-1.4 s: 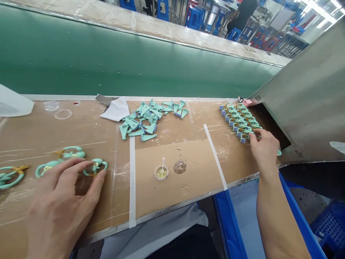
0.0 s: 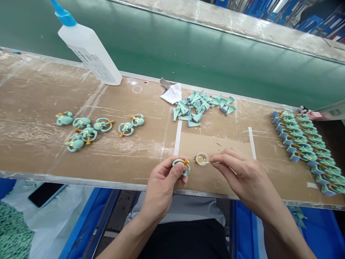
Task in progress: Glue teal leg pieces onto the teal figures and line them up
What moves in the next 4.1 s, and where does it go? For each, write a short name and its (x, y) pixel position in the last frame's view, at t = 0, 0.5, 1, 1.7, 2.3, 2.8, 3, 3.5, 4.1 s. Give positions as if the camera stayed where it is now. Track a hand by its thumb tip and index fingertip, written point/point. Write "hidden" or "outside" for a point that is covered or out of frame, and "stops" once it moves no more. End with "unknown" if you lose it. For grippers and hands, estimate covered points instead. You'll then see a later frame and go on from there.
teal ring figure with orange stem: (182, 167) (191, 169) (191, 170) (192, 171) stops
white cotton swab: (208, 162) (219, 158) (213, 165) (215, 165) (214, 166) stops
left hand: (185, 161)/(188, 162) (197, 170)/(200, 171) (199, 173)/(202, 170) (200, 173)/(202, 172) (200, 173)/(201, 174) stops
right hand: (215, 162)/(210, 168) (222, 161)/(217, 162) (216, 164)/(213, 169) (217, 163)/(215, 168) (216, 165)/(214, 170) (216, 166)/(213, 172) (216, 167)/(213, 174) (219, 167)/(216, 175) (217, 167)/(214, 173)

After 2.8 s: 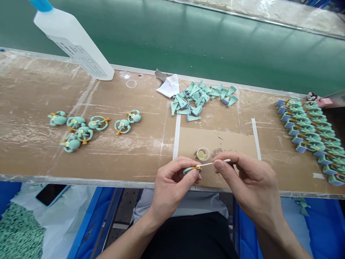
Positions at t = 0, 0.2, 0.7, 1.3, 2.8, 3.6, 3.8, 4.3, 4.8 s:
teal ring figure with orange stem: (191, 170) (191, 170) (191, 170) (192, 171) (191, 169) (191, 168) (195, 170) (194, 173) (200, 180)
teal leg piece: hidden hidden hidden hidden (228, 132) (220, 153) (214, 179) (210, 183) (210, 191)
white cotton swab: (215, 163) (215, 165) (217, 165) (215, 164) (207, 147) stops
left hand: (201, 170)/(203, 171) (201, 170)/(203, 169) (201, 170)/(204, 169) (201, 172)/(204, 171) (199, 171)/(202, 170) (199, 169)/(203, 166) (203, 171)/(207, 168) (202, 173)/(207, 170) (198, 179)/(213, 176)
right hand: (217, 162)/(214, 169) (218, 163)/(215, 171) (221, 163)/(218, 171) (218, 162)/(215, 169) (230, 127)/(223, 131) (219, 152)/(221, 152) (214, 169)/(213, 178) (209, 172)/(210, 183) (209, 177)/(212, 187)

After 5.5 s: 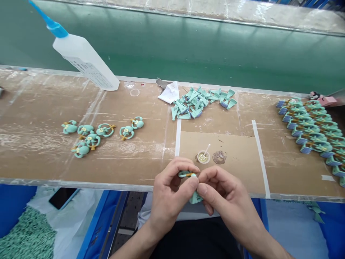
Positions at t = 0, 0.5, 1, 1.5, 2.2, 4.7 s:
teal ring figure with orange stem: (186, 175) (194, 185) (194, 181) (190, 182) (189, 184) outside
teal leg piece: (195, 196) (175, 197) (179, 195) (182, 199) (177, 194) outside
left hand: (198, 177)/(199, 176) (182, 174)/(193, 179) (185, 173)/(197, 170) (189, 174)/(197, 170) (187, 170)/(198, 168) (142, 129)/(140, 119)
right hand: (196, 185)/(199, 192) (201, 186)/(197, 183) (201, 183)/(196, 181) (201, 180)/(197, 188) (203, 180)/(200, 184) unknown

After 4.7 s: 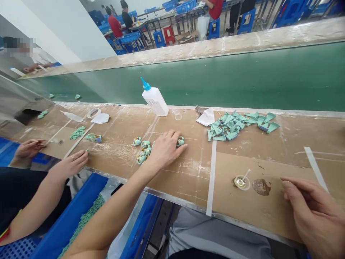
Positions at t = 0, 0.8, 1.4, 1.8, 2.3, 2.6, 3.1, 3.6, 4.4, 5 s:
teal ring figure with orange stem: (180, 142) (214, 175) (217, 184) (227, 187) (231, 190) (231, 191) (233, 193) stops
white cotton swab: (245, 176) (248, 180) (253, 182) (249, 180) (263, 185) (258, 185) (258, 188) (262, 186) (257, 187) (260, 190)
left hand: (184, 144)/(183, 136) (219, 177)/(217, 165) (223, 177)/(230, 184) (233, 186)/(237, 184) (241, 190)/(241, 191) (241, 192)/(242, 192) (242, 195)/(245, 192) (242, 192)/(242, 193) (242, 194)/(244, 195) (243, 194)/(245, 194)

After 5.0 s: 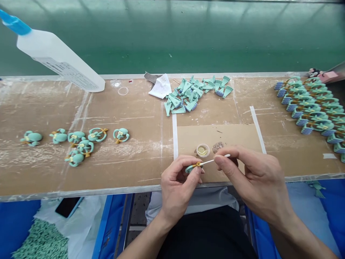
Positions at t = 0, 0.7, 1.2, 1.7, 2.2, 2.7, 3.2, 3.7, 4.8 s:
teal ring figure with orange stem: (194, 168) (194, 168) (194, 169) (192, 171) (195, 174) (182, 163) (181, 163) (193, 165) (203, 180)
teal leg piece: hidden hidden hidden hidden hidden hidden (234, 92) (234, 139) (216, 191)
white cotton swab: (214, 160) (216, 159) (215, 159) (212, 147) (206, 143) stops
left hand: (201, 166)/(203, 166) (203, 166)/(205, 167) (203, 167)/(205, 168) (200, 169)/(203, 167) (202, 171)/(206, 168) (186, 163)/(190, 162) (188, 163)/(193, 163) (197, 165)/(202, 160) (201, 177)/(215, 174)
right hand: (219, 157)/(216, 164) (220, 156)/(218, 163) (218, 155)/(215, 162) (214, 144)/(215, 151) (209, 162)/(207, 150) (229, 97)/(227, 92) (229, 99)/(228, 96) (229, 136)/(228, 125) (213, 173)/(219, 183)

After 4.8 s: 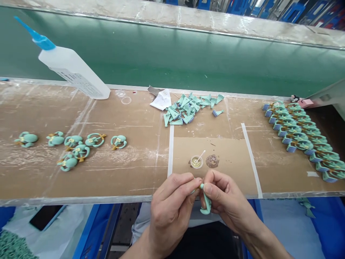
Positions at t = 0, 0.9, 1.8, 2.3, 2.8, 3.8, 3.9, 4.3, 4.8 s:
teal ring figure with orange stem: (195, 190) (193, 189) (262, 169) (322, 153) (309, 154) stops
teal leg piece: (205, 200) (182, 206) (256, 176) (304, 153) (301, 154) (292, 158) stops
teal ring figure with orange stem: (119, 142) (119, 142) (119, 142) (129, 146) (137, 149) (174, 174) (178, 173) (183, 176) (185, 178)
white cotton swab: (201, 156) (201, 156) (201, 156) (201, 156) (201, 156) (206, 162) (206, 163) (201, 167) (211, 168)
left hand: (194, 188)/(207, 185) (179, 182)/(190, 184) (155, 177)/(172, 159) unknown
right hand: (205, 184)/(210, 195) (200, 196)/(198, 186) (258, 171)/(253, 170) (316, 150)/(314, 150) (294, 149)/(292, 140) (208, 161)/(209, 168) (209, 162)/(207, 168) (210, 167)/(201, 173) (214, 167)/(212, 168)

